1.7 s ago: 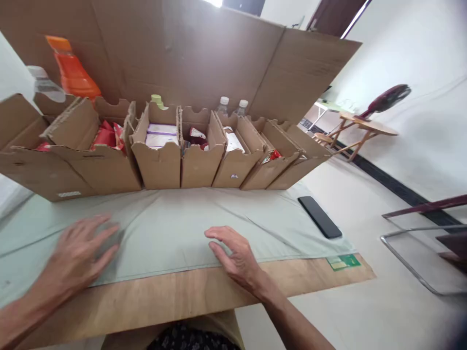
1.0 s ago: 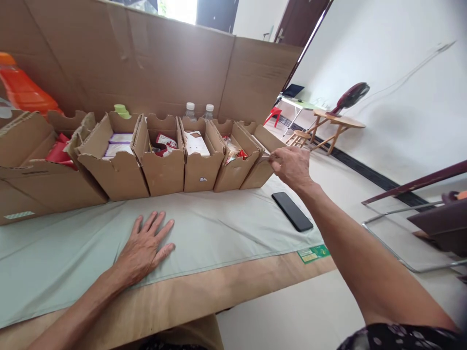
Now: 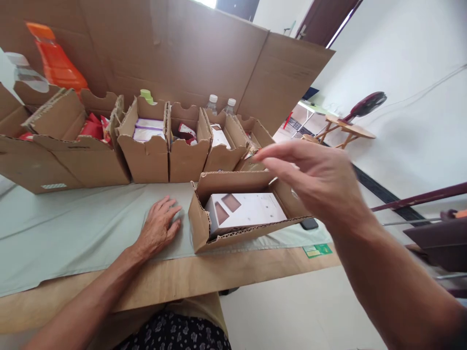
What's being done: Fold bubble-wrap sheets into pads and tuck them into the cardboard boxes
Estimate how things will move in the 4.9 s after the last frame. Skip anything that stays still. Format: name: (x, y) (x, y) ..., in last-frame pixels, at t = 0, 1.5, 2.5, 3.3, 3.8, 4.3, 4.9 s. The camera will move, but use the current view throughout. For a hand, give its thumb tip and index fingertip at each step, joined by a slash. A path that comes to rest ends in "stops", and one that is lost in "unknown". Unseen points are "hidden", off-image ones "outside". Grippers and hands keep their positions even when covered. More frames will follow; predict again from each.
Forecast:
cardboard box holding a white carton: (248, 212) (218, 183) (224, 178) stops
long bubble-wrap sheet: hidden hidden outside outside outside outside (72, 296)
left hand: (177, 220)/(182, 209) (184, 213)/(174, 187) (148, 219)/(145, 198) (67, 256)/(79, 243) outside outside outside
right hand: (263, 158)/(256, 158) (175, 180)/(187, 195) (230, 220)/(234, 209) unknown

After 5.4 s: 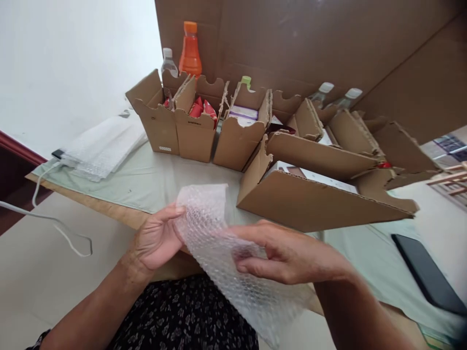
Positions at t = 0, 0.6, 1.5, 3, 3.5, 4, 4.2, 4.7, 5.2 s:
long bubble-wrap sheet: (230, 258) (224, 239) (255, 236) (267, 246) (267, 246) (267, 246) (259, 242) (256, 245) (233, 247)
left hand: (186, 206)/(192, 198) (182, 215)/(184, 200) (197, 224)/(187, 210) (208, 251)/(230, 242) (211, 250)/(222, 241) (207, 247)/(222, 240) (201, 246)/(211, 238) (197, 224)/(192, 224) (198, 176)/(201, 167)
right hand: (238, 265)/(209, 245) (313, 251)/(304, 236) (319, 256)/(321, 240) (407, 329)/(390, 316) (414, 328)/(394, 321) (345, 299)/(336, 286) (305, 289)/(296, 274) (309, 268)/(312, 253) (265, 302)/(270, 268)

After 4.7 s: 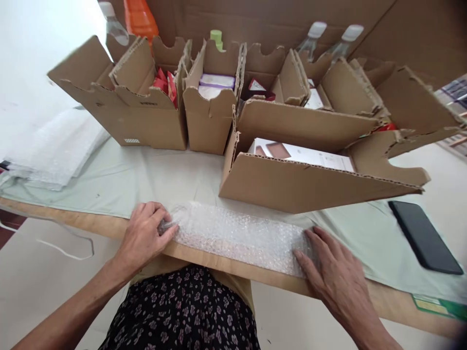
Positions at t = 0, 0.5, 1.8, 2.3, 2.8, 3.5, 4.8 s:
long bubble-wrap sheet: (237, 236) (205, 247) (185, 197) (182, 205) (185, 201) (187, 211) hidden
left hand: (173, 221)/(169, 221) (163, 168)/(167, 157) (172, 223)/(172, 203) (168, 240)/(175, 233) (169, 233)/(173, 221) (170, 225)/(177, 212) (228, 218)/(231, 166)
right hand: (298, 250)/(303, 233) (249, 295)/(254, 258) (200, 252)/(190, 236) (193, 238)/(184, 233) (190, 235)/(182, 230) (196, 231)/(190, 219) unknown

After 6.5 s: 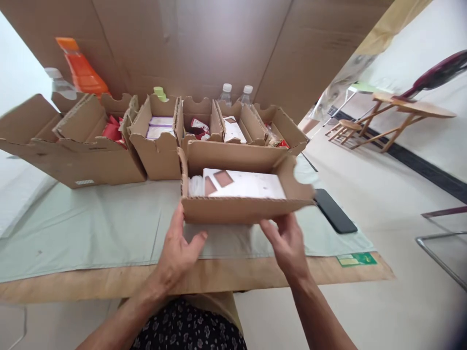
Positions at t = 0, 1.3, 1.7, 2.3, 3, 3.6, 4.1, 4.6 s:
cardboard box holding a white carton: (242, 187) (319, 194) (320, 198) (331, 179) (311, 148) (307, 141) stops
cardboard box holding a red and clear snack bag: (281, 132) (281, 132) (281, 132) (281, 132) (281, 132) (277, 148) (343, 259) (279, 215)
left hand: (203, 228)/(190, 195) (310, 297)/(298, 233) (266, 251)/(269, 211) (272, 255)/(279, 228) (273, 263)/(273, 240) (268, 257)/(271, 234) (247, 223)/(238, 185) (214, 232)/(200, 203)

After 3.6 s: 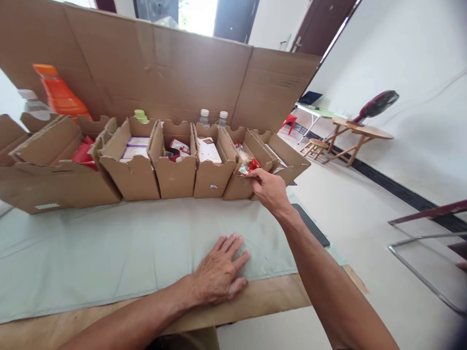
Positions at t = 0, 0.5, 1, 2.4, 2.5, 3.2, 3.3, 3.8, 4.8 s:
cardboard box holding a white carton: (281, 158) (281, 158) (281, 158) (266, 162) (263, 161) stops
cardboard box holding a red and clear snack bag: (244, 167) (306, 275) (242, 234) hidden hidden (145, 202) (156, 197) (163, 196) (171, 189)
left hand: (242, 278)/(245, 251) (217, 243)/(209, 204) (182, 256)/(171, 223) unknown
right hand: (248, 180)/(244, 176) outside/(377, 330) (263, 290)/(263, 259) (263, 182)/(265, 179) (262, 185)/(270, 180) (182, 230)/(189, 227) (186, 227)/(194, 225) (192, 223)/(197, 218) unknown

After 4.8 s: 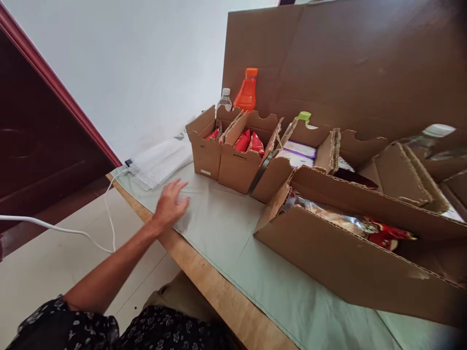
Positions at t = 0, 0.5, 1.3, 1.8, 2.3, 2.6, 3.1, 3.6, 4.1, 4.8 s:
shorter bubble-wrap sheet: (161, 160) (164, 155) outside (276, 294) (270, 291) (279, 294) (271, 308) (231, 261) (226, 242) (229, 241)
left hand: (186, 197)/(189, 183) (156, 162)/(154, 161) outside (239, 246)/(243, 233) (253, 294)/(264, 297) (240, 265)/(249, 258) (225, 245)/(228, 242) (229, 252)/(239, 246) (216, 265)/(226, 251) (211, 269)/(220, 265)

